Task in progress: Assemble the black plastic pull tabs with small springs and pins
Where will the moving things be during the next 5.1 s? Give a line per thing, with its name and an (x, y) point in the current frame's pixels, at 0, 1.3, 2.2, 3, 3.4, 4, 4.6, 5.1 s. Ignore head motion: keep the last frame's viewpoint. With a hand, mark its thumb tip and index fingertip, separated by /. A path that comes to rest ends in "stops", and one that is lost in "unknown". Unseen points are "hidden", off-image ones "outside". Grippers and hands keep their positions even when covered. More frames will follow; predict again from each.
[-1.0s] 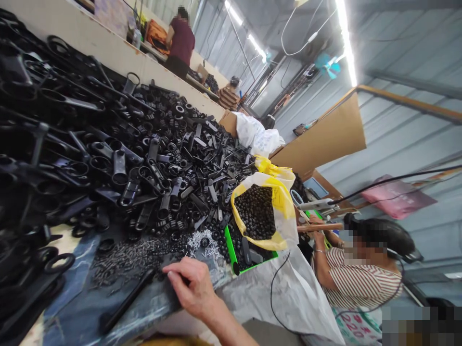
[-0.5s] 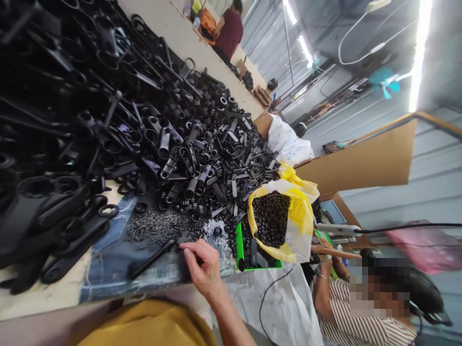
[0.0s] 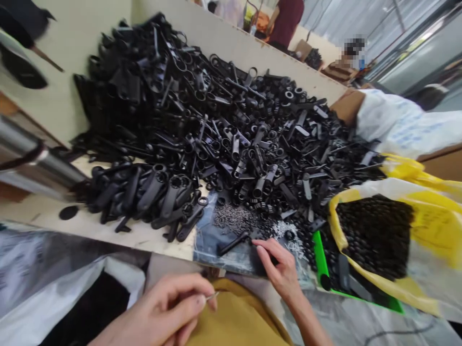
black plastic pull tab: (233, 243) (233, 243) (243, 244) (223, 255) (214, 237) (217, 246) (231, 249) (229, 246)
thin metal pin tool: (211, 296) (258, 260) hidden hidden hidden (279, 254) (262, 241) (276, 242)
left hand: (201, 295)/(202, 304) (260, 264)/(253, 276) (249, 241)/(242, 249) (237, 252)/(226, 242) (220, 237)/(224, 241) (246, 241)/(231, 246) (235, 244)/(239, 248) (252, 242)/(243, 252)
right hand: (259, 247)/(251, 244) (275, 255)/(253, 255) (267, 241)/(258, 244) (265, 247)/(255, 246) (264, 250)/(254, 249) (265, 247)/(258, 252) (251, 243)/(244, 244) (260, 244)/(251, 245)

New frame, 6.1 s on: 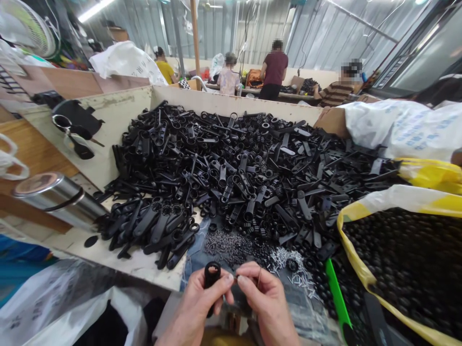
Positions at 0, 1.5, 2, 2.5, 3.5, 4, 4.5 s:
black plastic pull tab: (211, 282) (223, 287) (219, 285) (225, 280) (227, 278) (226, 275) (220, 271)
thin metal pin tool: (258, 278) (266, 288) hidden hidden hidden hidden hidden
left hand: (235, 271)/(232, 285) (241, 275)/(234, 279) (233, 297)/(224, 272) (228, 291)/(232, 276) (230, 291)/(235, 290) (231, 281)/(234, 276) (227, 271)/(229, 273)
right hand: (240, 277)/(237, 279) (242, 285)/(239, 281) (232, 283)/(227, 279) (236, 278)/(231, 283) (235, 279)/(231, 287) (237, 281)/(228, 276) (247, 290)/(238, 278)

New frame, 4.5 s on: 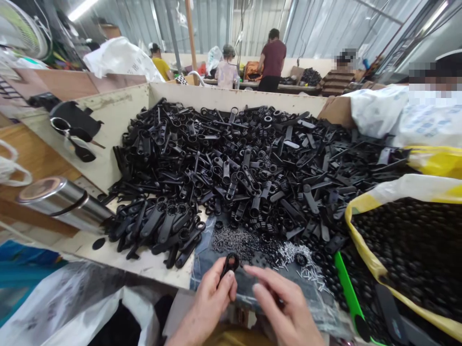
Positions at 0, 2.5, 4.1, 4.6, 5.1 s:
black plastic pull tab: (229, 268) (227, 266) (239, 261) (214, 262) (189, 262)
thin metal pin tool: hidden (294, 227) hidden hidden (260, 195)
left hand: (237, 267)/(238, 270) (247, 256)/(238, 247) (248, 258)/(251, 254) unknown
right hand: (258, 286)/(248, 274) (301, 226)/(294, 225) (246, 262)/(247, 254) (257, 250)/(251, 249) (263, 197)/(260, 200)

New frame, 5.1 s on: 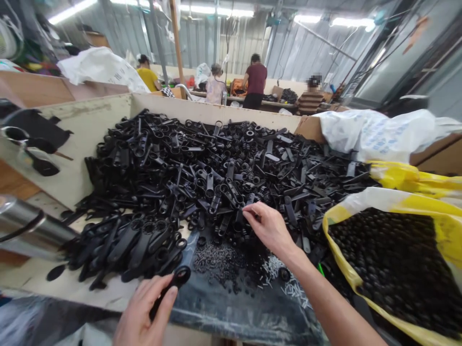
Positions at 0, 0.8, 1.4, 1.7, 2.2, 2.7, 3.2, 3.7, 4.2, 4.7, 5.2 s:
black plastic pull tab: (167, 289) (177, 246) (168, 246) stops
black plastic pull tab: hidden hidden (201, 308) (205, 313) (213, 304) (217, 310) (218, 314) (217, 326) (214, 326) (213, 318) (213, 329)
thin metal pin tool: (244, 210) (247, 228) (249, 241) (242, 248) hidden hidden hidden hidden (257, 315) (258, 302) (248, 309)
round black plastic insert: hidden hidden hidden hidden (231, 282) (225, 303) (224, 307) (227, 320) (223, 317) (223, 306) (221, 315)
left hand: (181, 291)/(175, 279) (174, 241)/(181, 231) (213, 275)/(225, 283) (213, 284)/(224, 284) (229, 297)/(227, 289) (226, 321)/(231, 299) (224, 326)/(233, 300) (236, 323)/(239, 323) (231, 321)/(238, 315) (217, 330)/(217, 290) (230, 336)/(216, 304)
right hand: (247, 212)/(244, 215) (234, 243)/(238, 254) (247, 240)/(245, 240) (251, 240)/(247, 246) (237, 285)/(235, 281) (228, 307)/(224, 296) (224, 313)/(225, 305) (232, 327)/(225, 319) (227, 316)/(216, 298) (228, 306)/(220, 292) (228, 311)/(214, 298)

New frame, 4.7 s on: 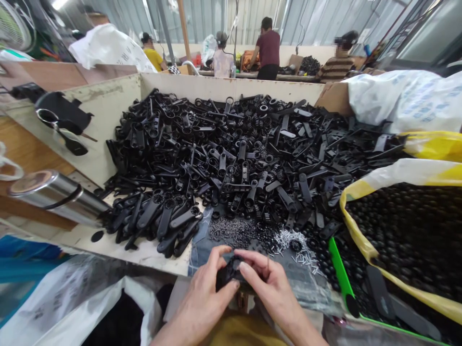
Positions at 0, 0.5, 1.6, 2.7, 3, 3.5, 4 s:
black plastic pull tab: (227, 274) (227, 281) (222, 246) (220, 257) (224, 263) (226, 263) (228, 264)
thin metal pin tool: (268, 263) (259, 268) hidden (270, 267) hidden hidden hidden
left hand: (231, 283)/(230, 254) (243, 286)/(229, 265) (221, 247)/(222, 253) (241, 258)/(234, 269) (241, 257)/(230, 265) (235, 279)/(236, 264) (233, 274)/(224, 253)
right hand: (241, 264)/(233, 255) (240, 268)/(227, 258) (244, 250)/(240, 254) (240, 261)/(238, 264) (243, 264)/(239, 264) (242, 263)/(239, 263) (235, 262)/(234, 269)

